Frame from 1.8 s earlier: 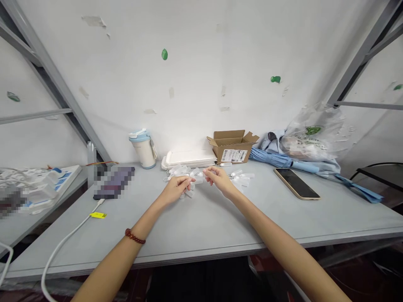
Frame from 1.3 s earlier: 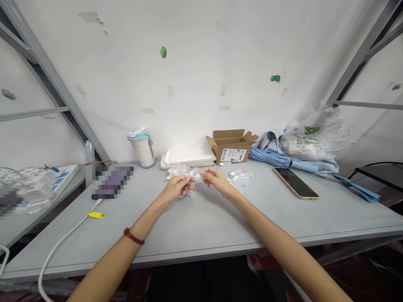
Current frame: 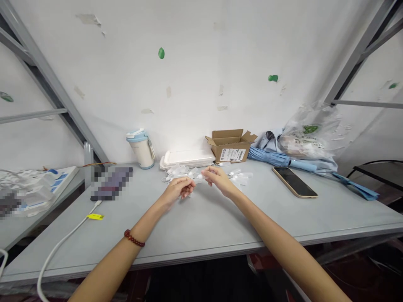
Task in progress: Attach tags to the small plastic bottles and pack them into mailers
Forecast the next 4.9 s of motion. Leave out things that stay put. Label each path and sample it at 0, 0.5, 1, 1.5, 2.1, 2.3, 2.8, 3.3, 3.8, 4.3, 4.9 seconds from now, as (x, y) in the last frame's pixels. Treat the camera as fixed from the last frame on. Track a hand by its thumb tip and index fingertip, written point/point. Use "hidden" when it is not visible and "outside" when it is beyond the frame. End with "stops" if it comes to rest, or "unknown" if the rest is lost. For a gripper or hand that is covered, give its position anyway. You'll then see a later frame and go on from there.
small clear plastic bottle with white cap: (198, 178) (198, 178) (198, 179) (196, 180) (196, 180) (196, 179) (177, 173) hidden hidden hidden hidden
left hand: (193, 180)/(194, 188) (194, 181)/(195, 188) (194, 181)/(195, 188) (195, 182)/(195, 190) (193, 179)/(195, 185) (196, 181)/(192, 186) (176, 171)/(173, 171) (168, 167)/(165, 166) (173, 169)/(172, 170) (190, 177)/(192, 177) (190, 175)/(194, 181)
right hand: (201, 171)/(206, 177) (201, 172)/(206, 177) (201, 172)/(206, 178) (200, 175)/(203, 180) (199, 173)/(203, 179) (199, 174)/(202, 179) (226, 166)/(224, 161) (224, 167)/(224, 163) (227, 168)/(223, 165) (205, 168)/(205, 172) (201, 170)/(201, 175)

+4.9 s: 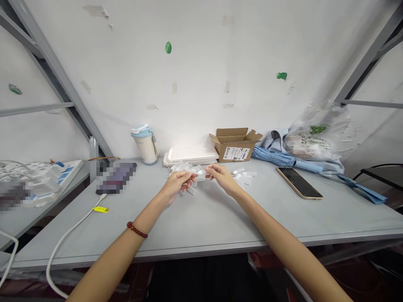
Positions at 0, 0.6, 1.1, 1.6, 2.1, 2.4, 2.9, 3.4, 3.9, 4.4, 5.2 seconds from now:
small clear plastic bottle with white cap: (200, 174) (200, 173) (199, 174) (198, 178) (198, 178) (197, 175) (196, 174) (195, 173) (198, 174) (183, 172) hidden
left hand: (194, 172)/(197, 178) (194, 172)/(197, 177) (194, 172)/(197, 177) (194, 174)/(195, 181) (196, 175)/(194, 183) (193, 171)/(194, 179) (193, 172)/(191, 177) (191, 171)/(190, 174) (195, 174)/(192, 178) (179, 173)/(179, 172) (178, 172)/(181, 168)
right hand: (206, 168)/(205, 172) (205, 167)/(205, 172) (205, 169)/(204, 173) (204, 174)/(200, 177) (203, 176)/(199, 181) (203, 172)/(199, 174) (202, 170)/(200, 178) (202, 168)/(203, 179) (204, 168)/(205, 177) (229, 173)/(228, 175) (229, 176)/(225, 176)

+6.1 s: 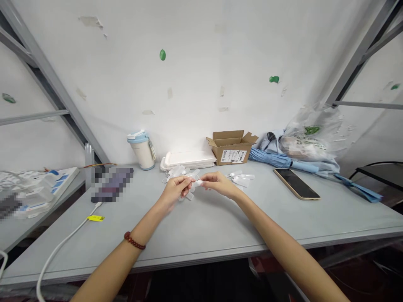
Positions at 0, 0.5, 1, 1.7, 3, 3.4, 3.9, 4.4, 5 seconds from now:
small clear plastic bottle with white cap: (196, 184) (196, 184) (197, 183) (197, 183) (197, 184) (196, 185) (194, 183) (186, 181) hidden
left hand: (194, 178)/(195, 184) (193, 179)/(195, 183) (193, 179)/(195, 183) (194, 181)/(196, 185) (194, 180)/(194, 185) (195, 182)/(190, 190) (191, 177)/(191, 185) (184, 177)/(182, 181) (172, 170)/(172, 168)
right hand: (200, 183)/(198, 185) (199, 183)/(197, 186) (200, 182)/(199, 185) (201, 183)/(199, 186) (201, 183)/(198, 184) (198, 185)/(196, 186) (197, 182)/(196, 184) (203, 190)/(202, 187) (237, 195)/(232, 189)

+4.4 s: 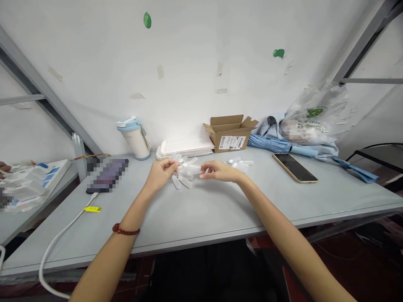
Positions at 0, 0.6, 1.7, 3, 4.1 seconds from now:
small clear plastic bottle with white cap: hidden (232, 176) (198, 173) (195, 176) (172, 166)
left hand: (181, 164)/(179, 169) (167, 159)/(168, 157) (193, 169)/(189, 177) (194, 171)/(190, 178) (168, 157)/(169, 164)
right hand: (200, 178)/(200, 175) (235, 181)/(230, 175) (196, 176)/(199, 174) (193, 177)/(197, 176) (215, 160)/(214, 157)

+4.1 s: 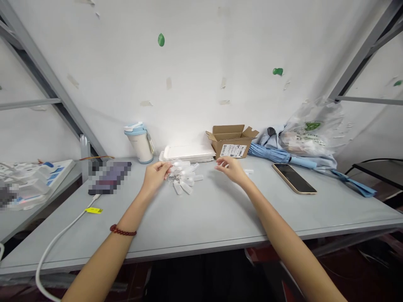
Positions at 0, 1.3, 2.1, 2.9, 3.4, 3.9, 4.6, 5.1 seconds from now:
small clear plastic bottle with white cap: hidden (223, 160) (197, 178) stops
left hand: (172, 162)/(171, 169) (178, 166)/(178, 166) (195, 176)/(193, 180) stops
right hand: (216, 167)/(216, 164) (225, 161)/(221, 159) (204, 172)/(200, 174) stops

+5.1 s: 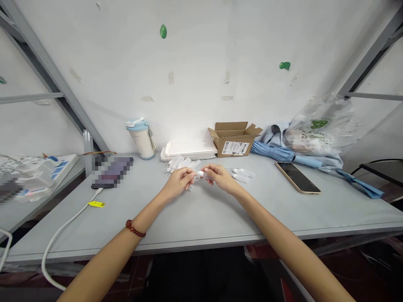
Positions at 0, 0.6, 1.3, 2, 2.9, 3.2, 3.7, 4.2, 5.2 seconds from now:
small clear plastic bottle with white cap: (198, 175) (198, 174) (198, 180) (199, 181) (200, 179) (199, 180) (198, 180) (199, 179) (183, 167)
left hand: (197, 173)/(195, 178) (197, 172)/(195, 178) (196, 180)/(194, 188) (197, 183)/(190, 193) (198, 179)/(196, 183) (197, 181)/(196, 185) (197, 181)/(196, 187) (193, 173)/(196, 180) (181, 168)/(180, 171)
right hand: (204, 169)/(202, 173) (204, 169)/(202, 173) (204, 174)/(203, 181) (202, 176)/(202, 182) (203, 172)/(203, 180) (203, 173)/(203, 181) (202, 174)/(202, 182) (202, 171)/(203, 179) (224, 169)/(228, 165)

